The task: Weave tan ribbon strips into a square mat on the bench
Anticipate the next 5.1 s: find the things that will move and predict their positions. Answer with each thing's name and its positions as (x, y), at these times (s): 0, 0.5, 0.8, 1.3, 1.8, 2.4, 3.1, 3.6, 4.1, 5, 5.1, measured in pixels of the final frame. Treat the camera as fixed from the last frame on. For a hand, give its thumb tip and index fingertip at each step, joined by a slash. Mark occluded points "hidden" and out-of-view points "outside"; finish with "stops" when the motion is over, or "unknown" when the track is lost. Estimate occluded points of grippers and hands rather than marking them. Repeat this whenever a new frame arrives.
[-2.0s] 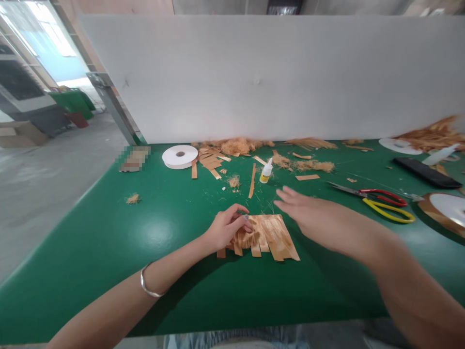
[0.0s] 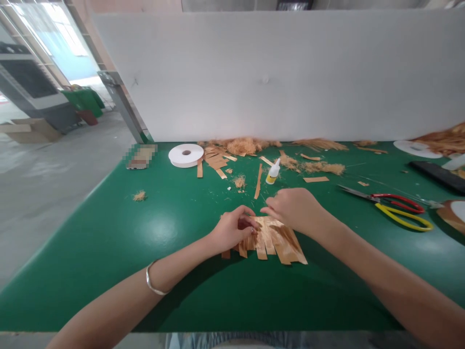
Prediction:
left hand: (251, 230)/(253, 219) (253, 231)/(254, 219) (252, 230)/(254, 219) (253, 230)/(255, 219) (252, 230)/(255, 219) (253, 230)/(255, 220) (248, 228)/(260, 221) (254, 257)/(266, 231) (251, 267)/(264, 234) stops
right hand: (262, 209)/(280, 218) (270, 202)/(256, 196) (273, 198)/(270, 199) (268, 213)/(267, 210) (281, 186)/(265, 180) (272, 203)/(267, 194) (276, 191)/(266, 196) (271, 193)/(268, 204) unknown

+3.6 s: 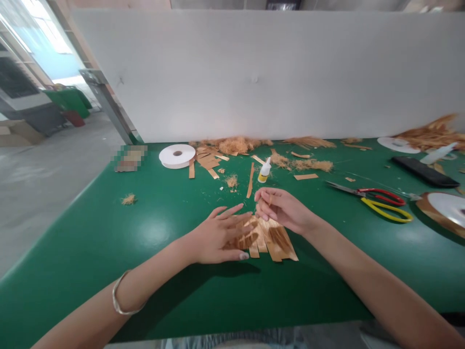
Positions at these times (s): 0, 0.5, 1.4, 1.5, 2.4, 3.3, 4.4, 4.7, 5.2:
left hand: (246, 258)/(257, 231) (243, 268)/(256, 234) (243, 269)/(255, 233) (243, 268)/(255, 233) (241, 265)/(253, 227) (240, 266)/(252, 228) unknown

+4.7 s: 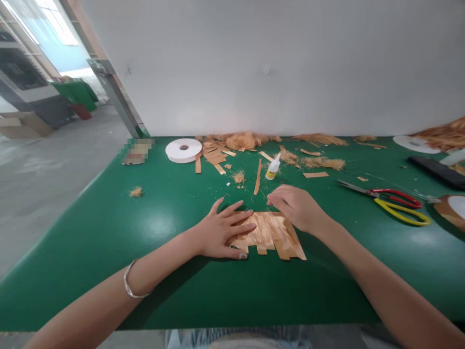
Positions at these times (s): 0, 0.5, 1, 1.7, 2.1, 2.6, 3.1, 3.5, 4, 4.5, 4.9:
tuft of pulled tan threads: hidden hidden hidden hidden hidden hidden (296, 193) (276, 199) (272, 198) (278, 196) (281, 194)
right hand: (266, 195)/(276, 213) (267, 200)/(273, 209) (283, 198)/(305, 226) (275, 194)/(272, 195) (269, 203)/(292, 217) (292, 194)/(289, 198) (293, 180)/(289, 190) (278, 196)/(261, 195) (283, 201)/(260, 183) (278, 197)/(262, 175) (278, 201)/(262, 184)

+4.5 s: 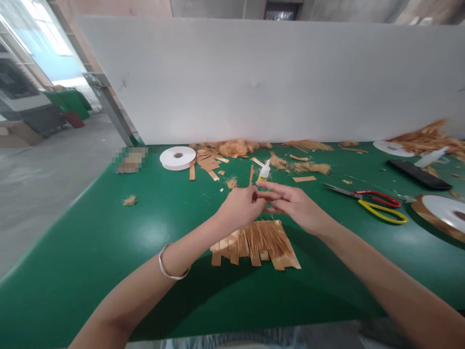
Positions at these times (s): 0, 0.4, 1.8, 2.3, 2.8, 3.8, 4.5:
red and yellow handled scissors: (368, 201) (368, 201) (368, 201) (363, 204) (331, 231) (278, 226) (277, 228)
tuft of pulled tan threads: (267, 202) (270, 200) (233, 176) (245, 179) (246, 180) (250, 179) (247, 175)
left hand: (258, 200)/(254, 206) (271, 203)/(260, 207) (232, 175)/(226, 179) (245, 181)/(237, 186) (245, 180)/(238, 186) (247, 182)/(236, 187) (243, 176)/(235, 183)
right hand: (267, 202)/(252, 182) (267, 206)/(252, 190) (401, 196)/(390, 194) (368, 205)/(365, 202) (329, 228)/(329, 225) (279, 221)/(288, 222) (278, 224)/(289, 225)

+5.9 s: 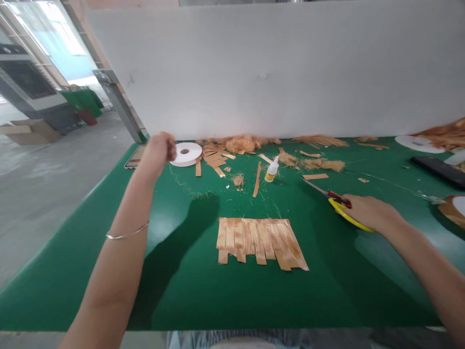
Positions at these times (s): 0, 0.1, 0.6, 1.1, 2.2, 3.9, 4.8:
red and yellow handled scissors: (337, 202) (338, 201) (340, 200) (339, 200) (339, 201) (302, 235) (304, 236)
tuft of pulled tan threads: (177, 172) (194, 187) (207, 181) (217, 176) stops
left hand: (173, 140)/(169, 142) (201, 147)/(196, 148) (243, 102)/(239, 113) (229, 157)/(233, 155) (221, 160)/(220, 157) (247, 209)/(246, 215) (246, 197)/(240, 203)
right hand: (341, 205)/(342, 206) (341, 204)/(342, 206) (339, 205)/(343, 207) (339, 204)/(344, 206) (340, 203)/(343, 206) (303, 235)/(301, 230) (309, 238)/(303, 232)

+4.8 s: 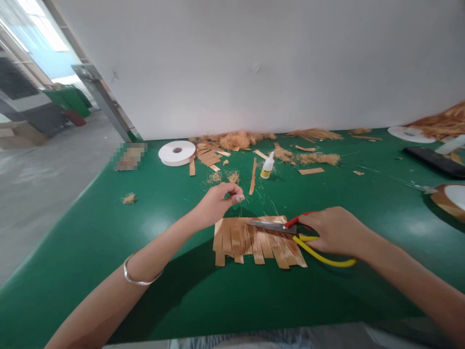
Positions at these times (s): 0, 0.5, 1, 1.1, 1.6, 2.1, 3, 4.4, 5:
red and yellow handled scissors: (302, 235) (318, 216) (336, 197) (342, 200) stops
left hand: (241, 197)/(235, 203) (228, 155)/(226, 155) (215, 204)/(214, 208) (224, 218)/(223, 221) (218, 229)/(230, 231) (219, 226)/(225, 235) (236, 227)/(228, 220) (242, 228)/(230, 222) (241, 230)/(230, 224)
right hand: (306, 235)/(300, 229) (319, 214)/(322, 214) (331, 189)/(331, 192) (294, 200)/(290, 203) (243, 224)/(242, 232) (237, 242)/(241, 241) (237, 223)/(233, 226) (263, 203)/(268, 203) (253, 207)/(269, 207)

